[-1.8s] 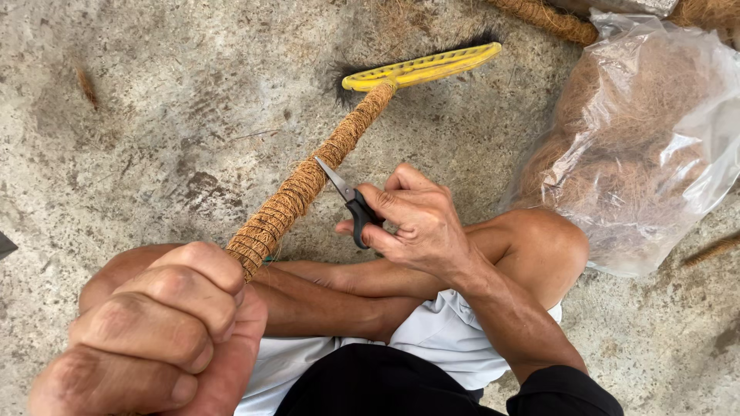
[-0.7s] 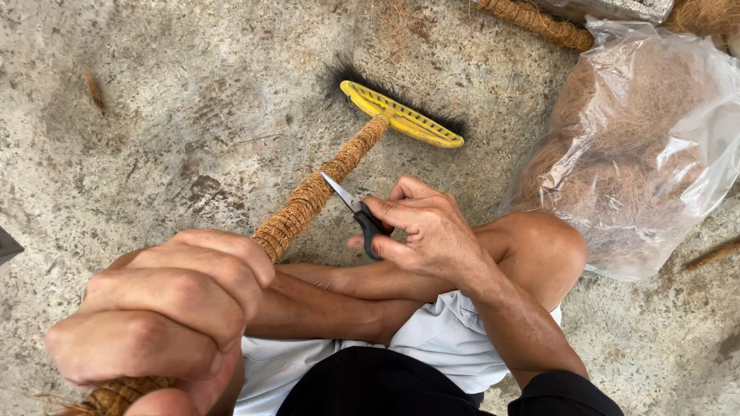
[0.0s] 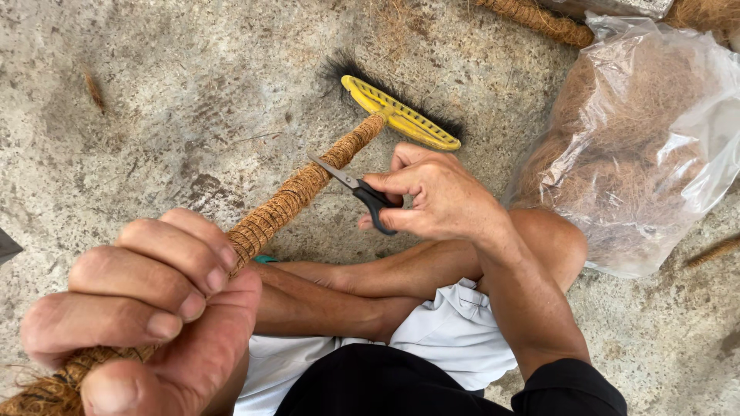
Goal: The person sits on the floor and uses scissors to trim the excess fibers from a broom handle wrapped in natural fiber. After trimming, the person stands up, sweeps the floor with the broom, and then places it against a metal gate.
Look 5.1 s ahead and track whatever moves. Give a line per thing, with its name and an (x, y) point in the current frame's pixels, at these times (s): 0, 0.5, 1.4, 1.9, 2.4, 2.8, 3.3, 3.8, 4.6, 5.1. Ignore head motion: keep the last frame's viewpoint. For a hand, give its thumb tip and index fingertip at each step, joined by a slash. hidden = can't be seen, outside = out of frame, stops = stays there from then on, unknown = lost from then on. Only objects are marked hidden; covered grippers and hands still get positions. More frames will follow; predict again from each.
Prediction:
fiber-wrapped broom with yellow head: (272, 215) (259, 209) (228, 187) (217, 199) (242, 210) (269, 221) (255, 204) (282, 220) (249, 213) (230, 202)
black-handled scissors: (363, 193) (355, 181) (336, 172) (334, 185) (341, 183) (360, 197) (364, 205) (356, 189) (355, 179) (353, 167)
left hand: (95, 385)/(149, 328) outside/(114, 357) outside outside outside outside outside outside (121, 396)/(49, 405) (131, 350)/outside
right hand: (376, 223)/(357, 183) (368, 212)/(354, 178) (331, 226)/(334, 166) (327, 240)/(322, 172) (342, 227)/(341, 183) (371, 225)/(350, 188) (379, 239)/(357, 194) (360, 231)/(357, 180) (358, 218)/(357, 167) (360, 204)/(358, 151)

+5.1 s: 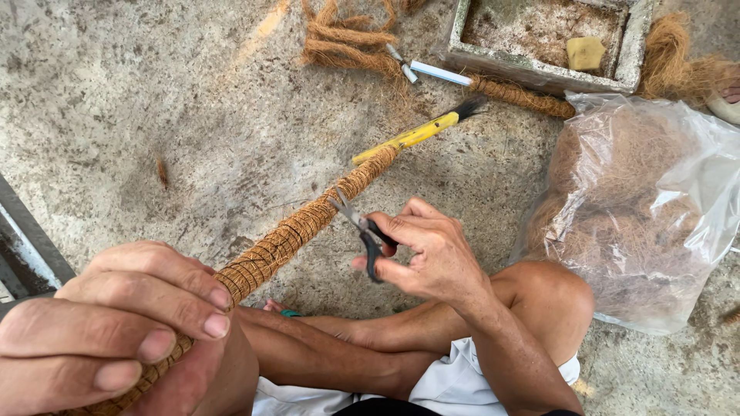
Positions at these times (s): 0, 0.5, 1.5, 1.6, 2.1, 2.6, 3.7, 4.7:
fiber-wrapped broom with yellow head: (268, 254) (262, 250) (279, 254) (278, 254) (272, 253) (273, 264) (264, 253) (290, 255)
black-handled scissors: (365, 232) (369, 234) (380, 238) (382, 238) (372, 255) (360, 258) (351, 250) (356, 256)
left hand: (188, 364)/(109, 358) (99, 387)/(87, 327) (210, 342)/(137, 307) (170, 356)/(119, 311) (126, 381)/(87, 278) (135, 368)/(172, 329) (224, 323)/(161, 309) (242, 355)/(201, 344)
right hand: (371, 264)/(369, 220) (368, 271)/(367, 220) (388, 260)/(376, 226) (385, 265)/(379, 227) (366, 293)/(368, 250) (364, 291)/(367, 256) (347, 278)/(351, 235) (362, 287)/(353, 253)

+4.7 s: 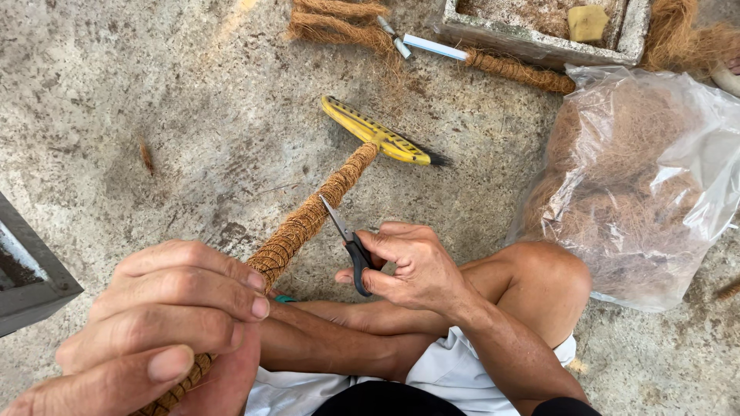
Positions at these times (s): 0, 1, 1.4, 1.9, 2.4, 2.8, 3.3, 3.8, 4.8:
fiber-wrapped broom with yellow head: (277, 251) (292, 245) (296, 240) (291, 237) (286, 236) (276, 231) (266, 236) (269, 240) (246, 242)
black-handled scissors: (350, 244) (357, 243) (358, 241) (357, 236) (359, 231) (364, 217) (349, 223) (351, 218) (367, 197)
left hand: (229, 360)/(183, 351) (281, 332)/(220, 323) (294, 313)/(224, 290) (268, 333)/(218, 304) (252, 322)/(181, 295) (231, 353)/(226, 284) (80, 351)/(140, 320) (159, 365)/(75, 317) (31, 262)/(65, 178)
right hand: (357, 276)/(347, 241) (361, 275)/(359, 250) (364, 269)/(354, 236) (366, 266)/(354, 231) (356, 268)/(352, 223) (356, 255)/(359, 208) (330, 252)/(349, 210) (347, 245)/(346, 211) (345, 227)/(351, 191)

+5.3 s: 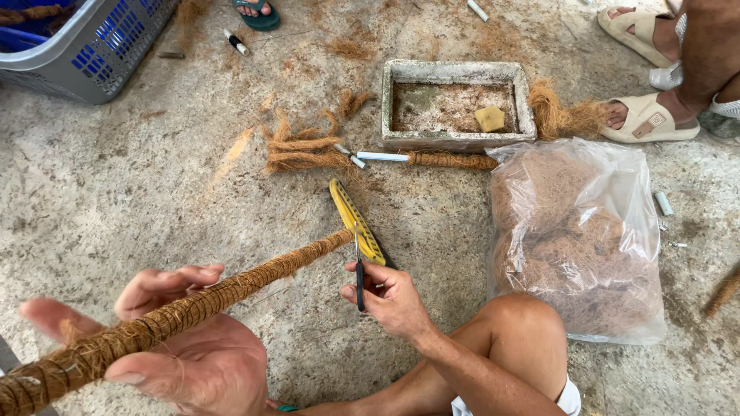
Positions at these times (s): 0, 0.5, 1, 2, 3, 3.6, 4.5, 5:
fiber-wrapped broom with yellow head: (229, 291) (239, 303) (287, 283) (249, 286) (260, 287) (251, 313) (286, 306) (283, 308)
black-handled scissors: (358, 270) (362, 266) (482, 209) (410, 228) (358, 293) (356, 315) stops
left hand: (125, 375)/(63, 328) (231, 322)/(165, 307) (212, 311)/(177, 300) (185, 323)/(182, 314) (169, 316)/(200, 337) (133, 388)/(178, 397) (207, 370)/(227, 387) (205, 368)/(223, 383)
right hand: (345, 291)/(344, 272) (354, 282)/(347, 271) (507, 211)/(476, 195) (406, 249)/(392, 231) (349, 325)/(343, 290) (347, 349)/(349, 303) (347, 340)/(343, 309) (350, 342)/(346, 307)

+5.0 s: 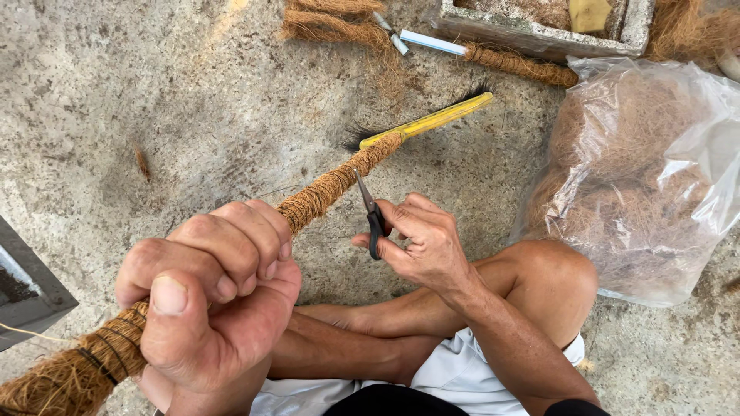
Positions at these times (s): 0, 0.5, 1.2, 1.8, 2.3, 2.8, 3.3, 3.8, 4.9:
fiber-wrapped broom with yellow head: (296, 211) (303, 214) (318, 217) (318, 216) (317, 213) (325, 215) (326, 213) (319, 207) (338, 211)
left hand: (181, 286)/(212, 297) (196, 288)/(224, 296) (234, 289)/(255, 298) (228, 268)/(256, 283) (234, 253)/(257, 276) (238, 258)/(266, 276) (236, 266)/(263, 281) (226, 249)/(259, 269) (258, 268)/(277, 281)
right hand: (366, 242)/(367, 204) (362, 251)/(365, 203) (369, 237)/(370, 197) (359, 250)/(367, 213) (356, 240)/(364, 215) (350, 253)/(361, 204) (362, 248)/(366, 205) (360, 256)/(372, 207) (354, 260)/(366, 216)

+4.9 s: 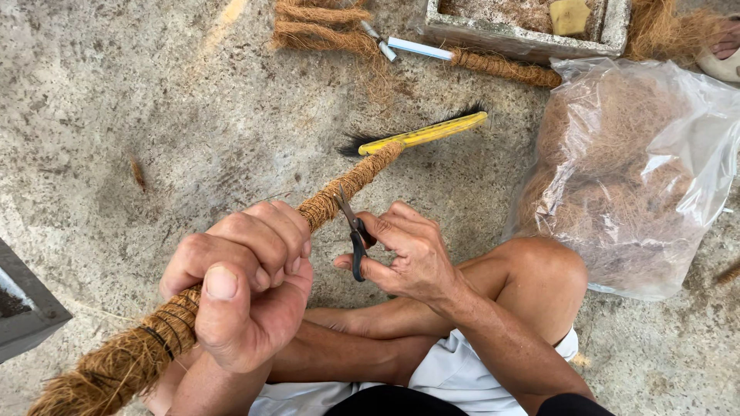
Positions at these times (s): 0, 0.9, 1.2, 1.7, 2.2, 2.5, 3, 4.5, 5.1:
fiber-wrapped broom with yellow head: (314, 213) (300, 200) (289, 184) (291, 185) (296, 189) (297, 191) (283, 203) (277, 216) (277, 216)
black-handled scissors: (355, 231) (342, 221) (339, 210) (335, 202) (334, 205) (340, 201) (325, 219) stops
left hand: (232, 271)/(255, 284) (198, 230)/(241, 247) (183, 203)/(233, 217) (192, 207)/(241, 214) (200, 222)/(242, 223) (201, 233)/(246, 230) (174, 252)/(234, 246) (186, 282)/(239, 272) (195, 282)/(238, 270)
right hand: (342, 263)/(352, 219) (335, 254)/(342, 214) (330, 252)/(340, 204) (332, 243)/(340, 208) (333, 242)/(338, 200) (341, 241)/(345, 201) (325, 252)/(333, 212) stops

